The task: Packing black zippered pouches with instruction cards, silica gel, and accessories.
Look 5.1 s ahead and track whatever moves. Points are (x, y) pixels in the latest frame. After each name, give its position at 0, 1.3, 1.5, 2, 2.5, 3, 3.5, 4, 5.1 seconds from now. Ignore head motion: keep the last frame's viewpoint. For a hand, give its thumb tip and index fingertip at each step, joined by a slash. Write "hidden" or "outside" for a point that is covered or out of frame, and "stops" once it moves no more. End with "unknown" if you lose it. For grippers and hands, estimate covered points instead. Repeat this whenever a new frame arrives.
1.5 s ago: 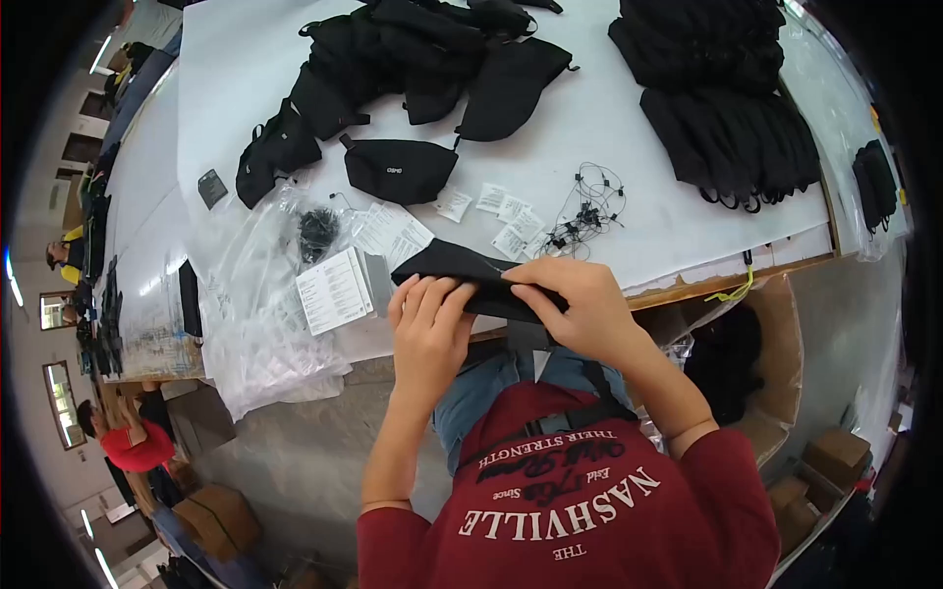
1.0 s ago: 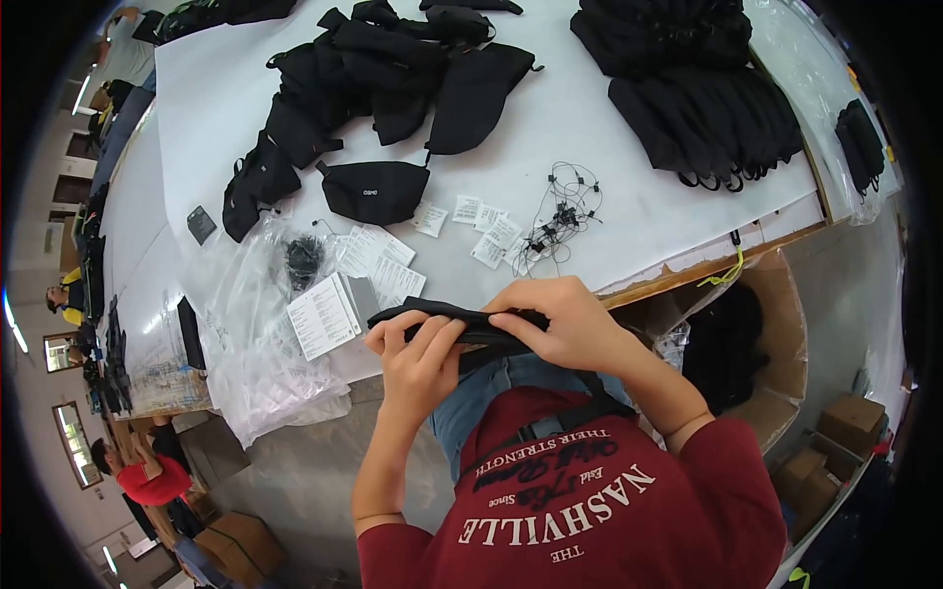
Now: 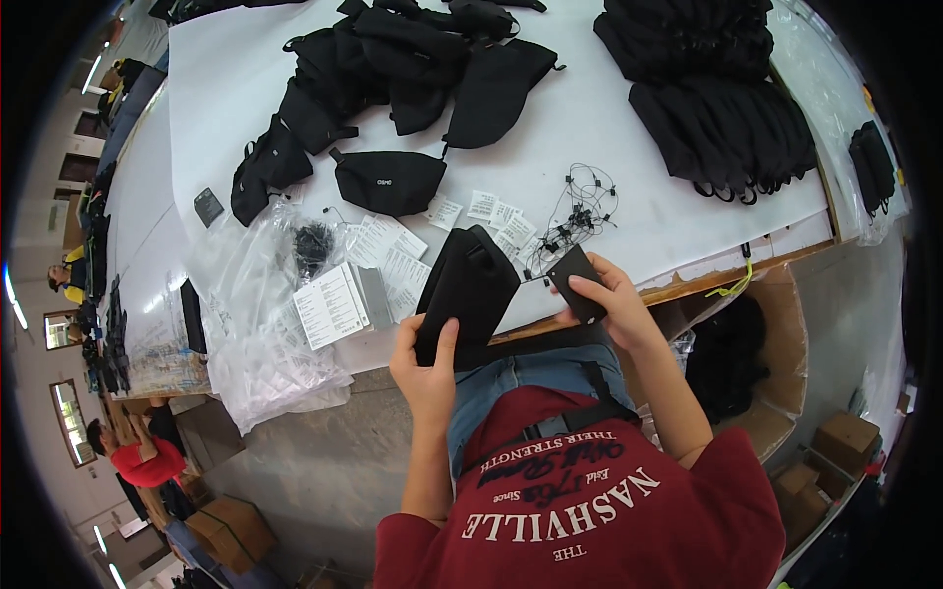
black zippered pouch: (467, 292) (536, 334) (532, 342) (533, 346) (530, 326) (509, 272) (463, 282) (506, 314) (450, 280)
black and white instruction card tag: (579, 284) (525, 310) hidden hidden hidden hidden hidden hidden hidden
left hand: (450, 322)/(437, 322) (531, 352)/(530, 334) (532, 364)/(530, 348) (514, 234)/(497, 231) (514, 246)/(497, 236) (471, 279)/(427, 241) (448, 283)/(441, 257) (506, 320)/(506, 296) (429, 263)/(450, 267)
right hand: (572, 279)/(561, 267) (550, 326)/(578, 325) (549, 354)/(563, 341) (566, 377)/(585, 356) (573, 353)/(593, 338) (554, 312)/(568, 300) (532, 290)/(533, 291) (542, 248)/(555, 229) (499, 364)/(492, 358)

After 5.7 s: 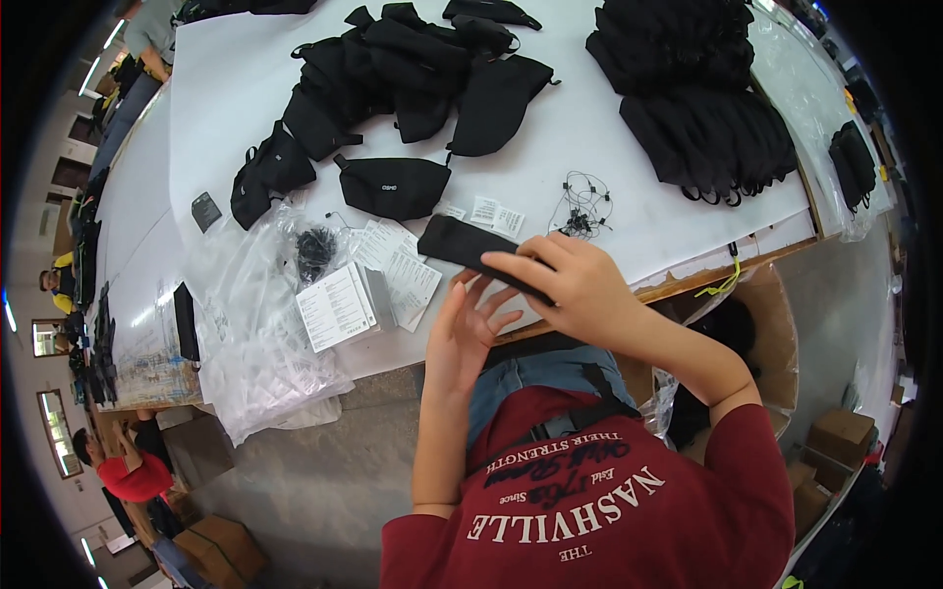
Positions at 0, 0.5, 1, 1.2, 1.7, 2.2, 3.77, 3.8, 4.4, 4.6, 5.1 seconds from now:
black zippered pouch: (486, 256) (537, 305) (592, 188) (598, 173) (640, 132) (653, 125) (644, 132) stops
black and white instruction card tag: (336, 306) (336, 306) (336, 306) (336, 306) (336, 306) (336, 306) (324, 310) (324, 310) (332, 309) (388, 307) (522, 285)
black tag string: hidden hidden hidden hidden hidden hidden (629, 186) (629, 185) (621, 170) (634, 175) (566, 233)
tangle of black tag strings: (581, 211) (581, 211) (581, 211) (581, 211) (581, 211) (581, 211) (593, 202) (595, 200) (598, 199) (601, 193) (601, 186)
left hand: (457, 288)/(481, 263) (466, 312)/(459, 281) (551, 223)/(535, 198) (555, 167)/(563, 171) (602, 105)/(612, 123) (629, 130)/(633, 137) (320, 317)/(296, 320) (320, 315)/(299, 317) (329, 313)/(311, 314) (394, 307)/(374, 298) (554, 296)/(529, 262)
right hand: (528, 294)/(495, 258) (572, 307)/(541, 266) (582, 275)/(575, 210) (607, 219)/(614, 144) (665, 136)/(668, 104) (651, 156)/(661, 117) (657, 158)/(641, 146) (658, 155)/(639, 144) (633, 145)/(625, 149) (650, 154)/(637, 147) (566, 260)/(559, 224)

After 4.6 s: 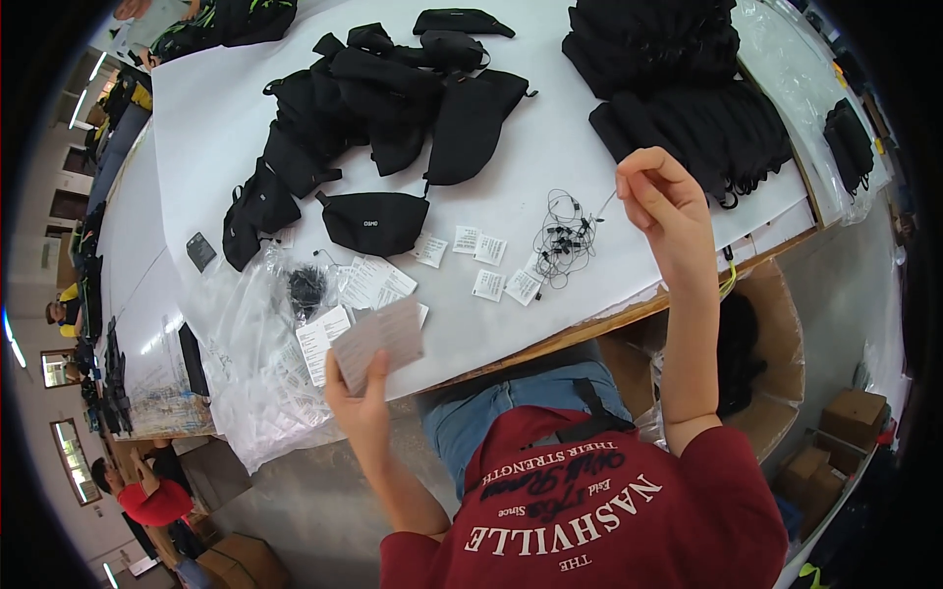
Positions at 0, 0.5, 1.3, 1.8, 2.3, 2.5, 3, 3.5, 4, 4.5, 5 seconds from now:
black zippered pouch: (374, 222) (374, 222) (374, 222) (374, 222) (374, 222) (374, 222) (372, 188) (458, 251) (445, 257) (440, 271) (442, 274)
black and white instruction card tag: (377, 345) (505, 315) (504, 336) (510, 371) (514, 349) (519, 281) (603, 191) (595, 222) (541, 293) (496, 312) (486, 308)
black tag string: (607, 203) (541, 266) (527, 307) (515, 334) (507, 317) (549, 296) (632, 228) (615, 230) (524, 308) (473, 332) (483, 333)
left hand: (379, 350)/(360, 341) (533, 331)/(508, 296) (514, 339)/(513, 317) (506, 340)/(512, 335) (500, 319)/(497, 321) (461, 258)/(450, 240) (360, 201)/(336, 181) (489, 314)/(497, 278) (478, 309)/(464, 312) (459, 335)/(453, 328) (472, 344)/(468, 336)
right hand: (624, 178)/(609, 172) (543, 294)/(534, 258) (531, 312)/(536, 305) (522, 344)/(524, 335) (518, 321)/(525, 323) (536, 290)/(543, 285) (637, 206)/(635, 212) (610, 190)/(609, 196) (534, 297)/(536, 293) (489, 338)/(486, 324) (507, 324)/(503, 305)

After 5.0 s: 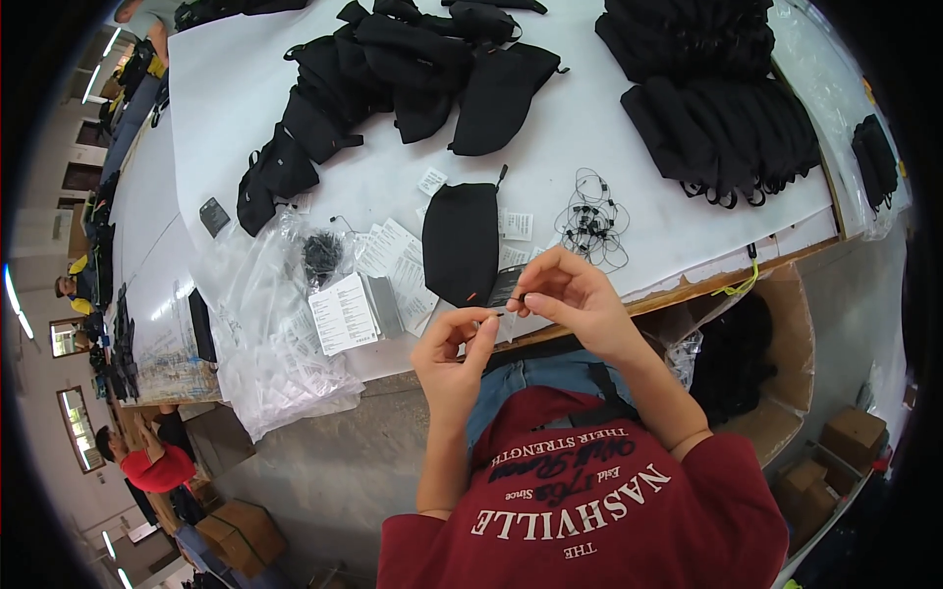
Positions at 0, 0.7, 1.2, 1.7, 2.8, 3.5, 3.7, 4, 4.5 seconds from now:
black zippered pouch: (461, 244) (461, 244) (461, 244) (461, 244) (503, 295) (492, 316) (495, 323) stops
black and white instruction card tag: (507, 286) (509, 294) (509, 298) hidden hidden hidden hidden (581, 262) (574, 287)
left hand: (490, 321)/(486, 313) (492, 323)/(489, 317) (493, 322)/(490, 313) (498, 327)/(495, 318) (465, 325)/(488, 302) (476, 349)/(485, 329) (478, 352)/(489, 335) (510, 373)/(502, 358) (506, 376)/(498, 359)
right hand: (528, 303)/(525, 283) (519, 325)/(515, 297) (517, 322)/(514, 296) (519, 323)/(516, 300) (515, 309)/(535, 312) (525, 334)/(538, 325) (525, 322)/(538, 314) (502, 301)/(505, 293) (591, 321)/(576, 289)

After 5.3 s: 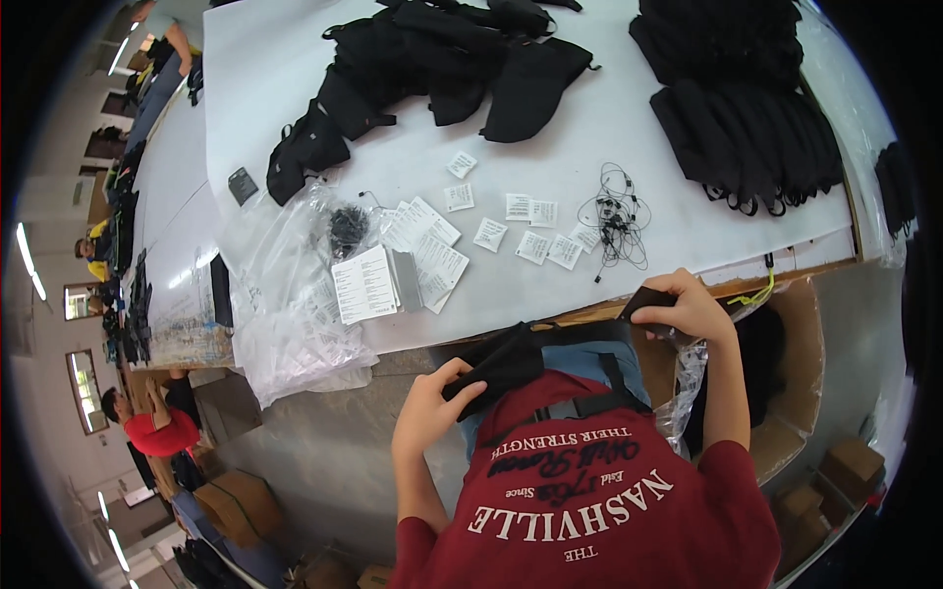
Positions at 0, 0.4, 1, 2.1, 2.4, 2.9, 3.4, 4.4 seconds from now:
black zippered pouch: (494, 368) (514, 352) (526, 335) (515, 344) (524, 331) (468, 284) (464, 301) (529, 312)
black and white instruction card tag: (648, 306) (650, 232) (618, 221) hidden hidden hidden hidden hidden
left hand: (481, 382)/(465, 374) (510, 367)/(498, 360) (534, 367)/(523, 354) (503, 247)/(492, 240) (492, 246)/(486, 237) (454, 341)/(445, 282) (457, 324)/(463, 290) (536, 340)/(532, 294)
right hand: (638, 326)/(641, 320) (659, 216)/(637, 228) (634, 213)/(615, 235) (555, 359)/(565, 341) (572, 357)/(587, 341) (539, 329)/(546, 307) (547, 298)/(544, 298) (572, 260)/(583, 250)

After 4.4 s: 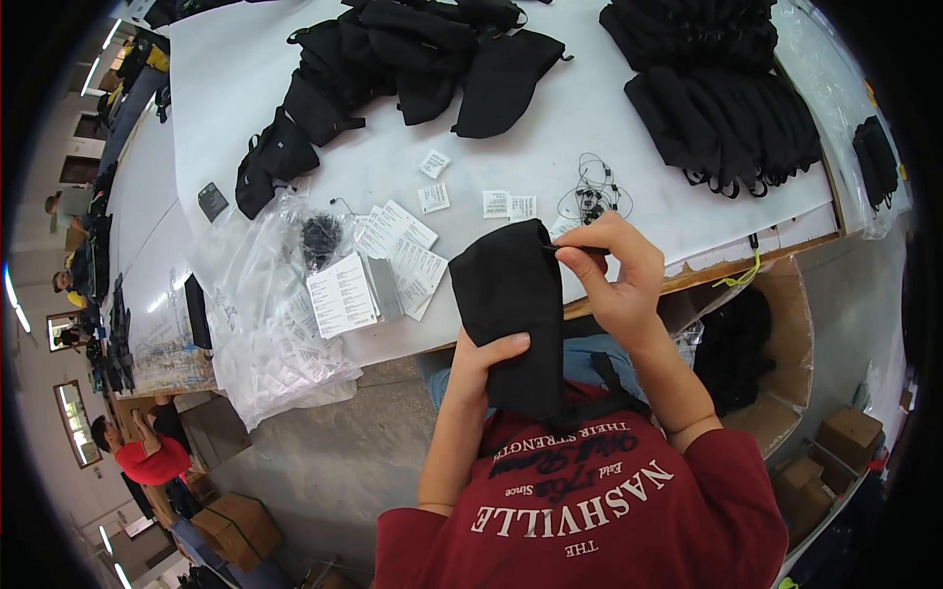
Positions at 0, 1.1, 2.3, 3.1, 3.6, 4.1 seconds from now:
black zippered pouch: (516, 312) (426, 261) (413, 268) (445, 266) (444, 270) (420, 268)
left hand: (523, 340)/(515, 293) (418, 259)/(435, 279) (395, 261)/(422, 265) (418, 261)/(450, 272) (422, 256)/(445, 271) (401, 256)/(426, 277)
right hand: (557, 254)/(567, 243) (520, 378)/(514, 370) (497, 364)/(496, 354) (488, 355)/(492, 345) (490, 358)/(494, 348) (482, 372)/(484, 361)

